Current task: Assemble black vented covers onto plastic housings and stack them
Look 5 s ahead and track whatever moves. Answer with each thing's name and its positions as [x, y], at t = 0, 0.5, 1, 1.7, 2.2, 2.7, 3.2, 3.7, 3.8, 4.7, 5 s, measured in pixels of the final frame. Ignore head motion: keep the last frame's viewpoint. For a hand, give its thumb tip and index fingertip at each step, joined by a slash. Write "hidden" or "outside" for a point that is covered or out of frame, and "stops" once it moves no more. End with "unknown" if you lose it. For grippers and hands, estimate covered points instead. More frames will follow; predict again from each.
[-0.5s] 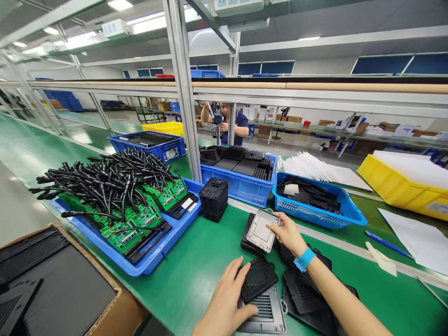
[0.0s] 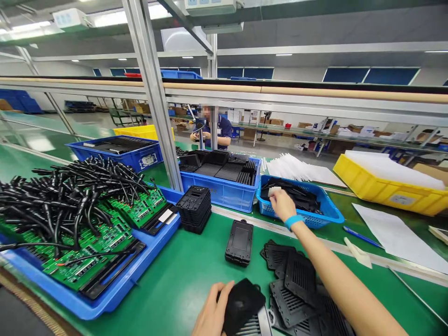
black vented cover: [243, 304] [241, 309] [237, 316] [247, 249] [238, 240] [238, 240] [238, 240] [238, 240] [238, 240] hidden hidden
black vented cover: [255, 326] [255, 326] [252, 327] [248, 330] [245, 312] [230, 307] [245, 329] [239, 318] [240, 277] [241, 239] [241, 239]
black vented cover: hidden hidden hidden hidden hidden hidden hidden hidden hidden [291, 314] [271, 331]
thin black mesh sheet: [275, 192] [270, 191] [238, 314] [247, 247] hidden hidden hidden hidden hidden hidden hidden
thin black mesh sheet: hidden hidden hidden hidden hidden [284, 200] [245, 324] [239, 314] [240, 278] hidden hidden
thin black mesh sheet: hidden hidden hidden hidden hidden hidden hidden hidden hidden [286, 196] [281, 253]
right hand: [270, 199]/[269, 198] [269, 195]/[271, 186] [238, 335]/[234, 288] [250, 241]/[252, 226] [273, 200]/[274, 199] [286, 201]/[287, 201] [240, 293]/[237, 300] [246, 287]/[242, 267] [248, 261]/[246, 247] [290, 199]/[291, 197] [289, 248]/[285, 247]

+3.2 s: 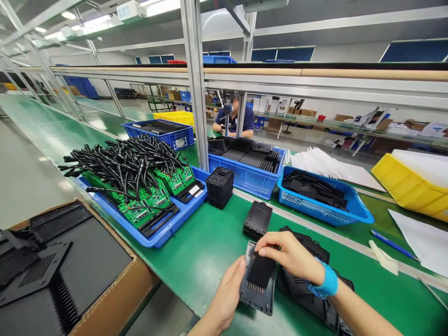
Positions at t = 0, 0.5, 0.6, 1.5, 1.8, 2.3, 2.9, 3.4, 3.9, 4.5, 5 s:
stack of black vented covers: [258, 220] [258, 220] [258, 220] [258, 220] [258, 220] [258, 220] [258, 220] [260, 219] [247, 202] stops
black vented cover: [258, 278] [255, 269] [258, 242] [261, 215] [261, 215] [261, 215] hidden hidden hidden hidden hidden
black vented cover: hidden hidden hidden [300, 280] [281, 285] [278, 301] [271, 232] [261, 213] [249, 195] stops
black vented cover: hidden hidden hidden [300, 244] [300, 244] [300, 244] [300, 244] [300, 244] [300, 244] [294, 240] [282, 229]
thin black mesh sheet: [261, 270] [255, 265] [258, 242] hidden hidden hidden hidden hidden hidden hidden hidden
thin black mesh sheet: hidden hidden hidden [310, 186] [298, 230] [276, 296] [272, 230] hidden hidden hidden hidden
left hand: [245, 259]/[251, 257] [251, 264]/[253, 248] [250, 260]/[254, 248] [302, 299]/[293, 253] [274, 299]/[267, 260] [271, 320]/[264, 278] [254, 250]/[246, 227] [247, 205]/[258, 205] [229, 197]/[237, 199] [283, 258]/[276, 223] [266, 228]/[268, 228]
right hand: [259, 249]/[256, 254] [263, 248]/[260, 235] [267, 230]/[265, 221] [314, 190]/[314, 188] [307, 227]/[304, 226] [290, 306]/[291, 280] [277, 223]/[281, 216] [270, 211]/[261, 212] [257, 196]/[251, 196] [300, 203]/[296, 205] [297, 188]/[298, 183]

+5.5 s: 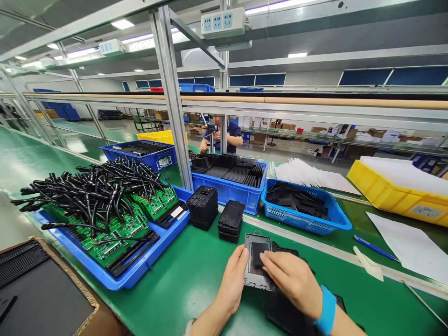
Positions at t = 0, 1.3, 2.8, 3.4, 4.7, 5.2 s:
black vented cover: [295, 274] [295, 274] [310, 305] [312, 311] [235, 209] [235, 209]
black vented cover: hidden [283, 257] [283, 257] [283, 257] [278, 252] [278, 273]
thin black mesh sheet: hidden [284, 197] [313, 301] [316, 310] hidden hidden
thin black mesh sheet: hidden hidden hidden hidden [312, 207] [310, 240]
right hand: [269, 265]/[261, 256] [288, 203]/[283, 195] [323, 289]/[317, 289] [325, 299]/[323, 289] [317, 215]/[314, 213] [314, 224]/[307, 222]

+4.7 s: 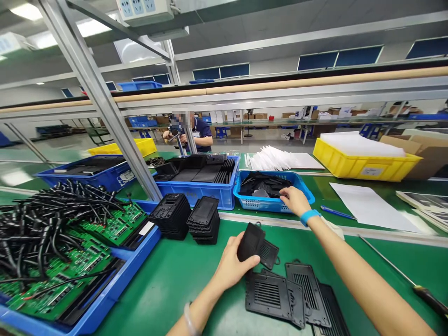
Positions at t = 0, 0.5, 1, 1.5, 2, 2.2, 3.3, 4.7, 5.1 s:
black vented cover: [251, 244] [251, 265] [271, 293] [241, 232] [205, 209] [205, 209] [205, 209] hidden hidden
black vented cover: [268, 254] [268, 254] [268, 254] [268, 254] [268, 254] [265, 253] [258, 302] [200, 211] [206, 207]
thin black mesh sheet: [277, 191] [272, 226] [271, 296] [240, 235] hidden hidden hidden hidden hidden
thin black mesh sheet: hidden hidden hidden hidden hidden hidden [261, 268] [206, 204] [206, 203]
left hand: [256, 257]/[247, 232] [242, 256]/[245, 255] [269, 296]/[266, 282] [242, 256]/[232, 223] [246, 248]/[254, 221] [258, 266]/[267, 235] [252, 265]/[259, 272] [211, 216]/[196, 196] [208, 213]/[192, 198]
right hand: [282, 198]/[279, 197] [273, 210]/[268, 209] [275, 277]/[273, 249] [287, 273]/[282, 257] [302, 255]/[296, 248] [294, 246]/[289, 241] [267, 257]/[262, 255] [276, 280]/[273, 263] [285, 277]/[281, 265]

